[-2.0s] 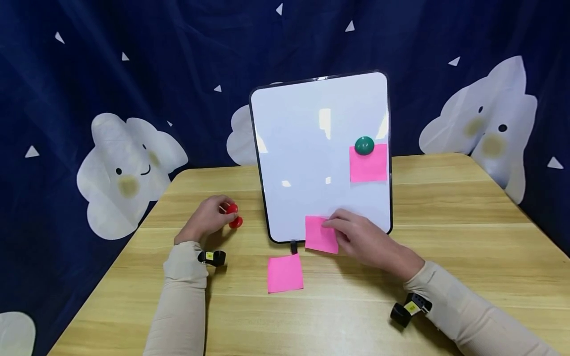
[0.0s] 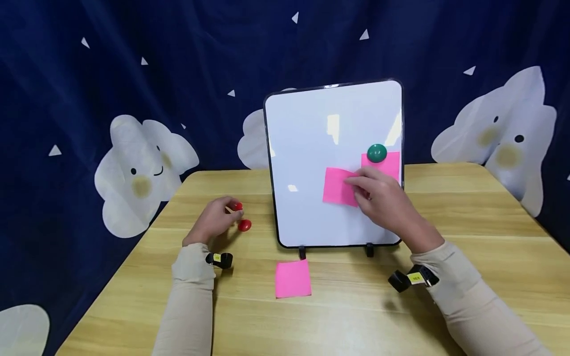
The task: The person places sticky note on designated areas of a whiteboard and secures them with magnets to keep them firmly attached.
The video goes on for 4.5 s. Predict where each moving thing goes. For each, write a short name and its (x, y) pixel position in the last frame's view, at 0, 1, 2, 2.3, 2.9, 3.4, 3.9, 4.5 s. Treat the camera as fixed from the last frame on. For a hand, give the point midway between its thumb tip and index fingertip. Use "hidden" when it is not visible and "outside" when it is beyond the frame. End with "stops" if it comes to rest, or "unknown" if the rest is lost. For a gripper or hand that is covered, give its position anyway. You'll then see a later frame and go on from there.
pink sticky note: (341, 187) (342, 176) stops
round red magnet: (237, 207) (237, 205) (239, 205) (238, 202) (239, 194) (242, 184) (249, 181) (264, 174)
left hand: (240, 211) (239, 209) (241, 208) (241, 205) (241, 196) (243, 185) (249, 180) (264, 175)
right hand: (351, 186) (352, 173) (348, 173) stops

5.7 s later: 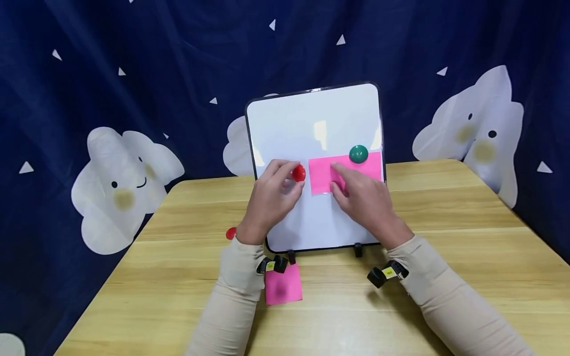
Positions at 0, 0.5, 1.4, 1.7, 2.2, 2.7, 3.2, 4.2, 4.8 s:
round red magnet: (298, 173) (312, 174) (318, 161) (322, 159) stops
left hand: (300, 174) (311, 174) (320, 161) (324, 158) (328, 157) (329, 157) (329, 158) (304, 187) (290, 198)
right hand: (331, 175) (331, 175) (331, 176) (331, 176) (332, 174) (334, 176) (334, 177) (331, 188) (323, 199)

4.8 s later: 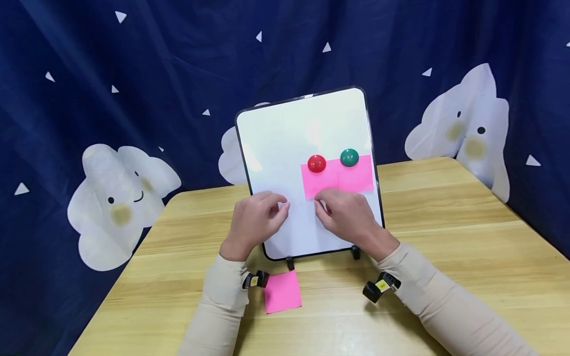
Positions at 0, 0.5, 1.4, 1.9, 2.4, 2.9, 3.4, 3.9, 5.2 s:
left hand: (284, 205) (259, 211) (237, 221) (232, 229) (231, 233) (230, 236) stops
right hand: (317, 203) (300, 225) (286, 259) (287, 274) (292, 281) (293, 289) stops

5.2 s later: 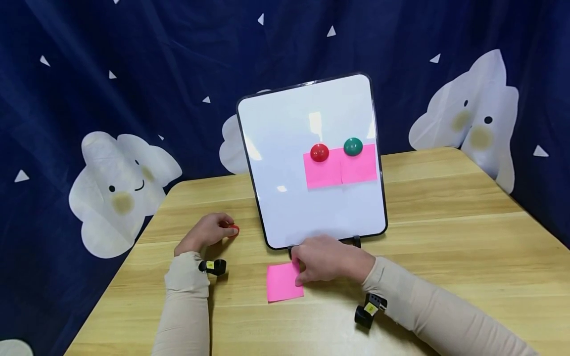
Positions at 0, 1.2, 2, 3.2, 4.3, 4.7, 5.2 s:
pink sticky note: (285, 282) (288, 292) (290, 289) (288, 280) (284, 271) (283, 259) (282, 247)
right hand: (297, 281) (297, 284) (297, 278) (289, 266) (283, 256) (283, 246) (285, 235)

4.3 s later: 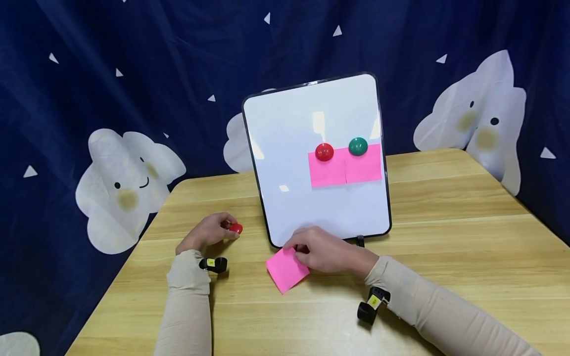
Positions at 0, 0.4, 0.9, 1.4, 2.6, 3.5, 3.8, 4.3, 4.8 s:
pink sticky note: (288, 269) (286, 257) (286, 246) (288, 233) (286, 201) (285, 180) (287, 179) stops
right hand: (287, 254) (286, 245) (289, 234) (292, 223) (295, 195) (292, 181) stops

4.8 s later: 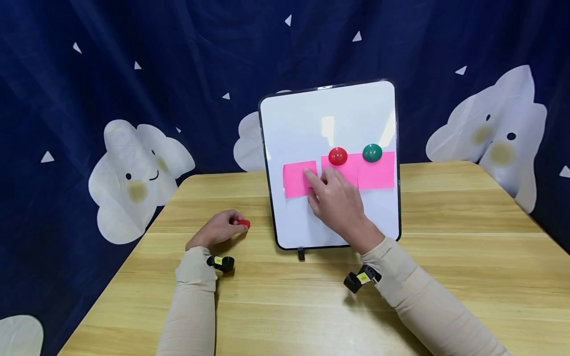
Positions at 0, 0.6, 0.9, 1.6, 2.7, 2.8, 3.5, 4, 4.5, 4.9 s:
round red magnet: (243, 224) (243, 223) (242, 217) (241, 200) (252, 177) (254, 176) (268, 165) (282, 164) (294, 161) (297, 161)
left hand: (242, 226) (243, 225) (242, 221) (243, 200) (253, 176) (254, 175) (269, 164) (284, 162) (295, 159) (297, 159)

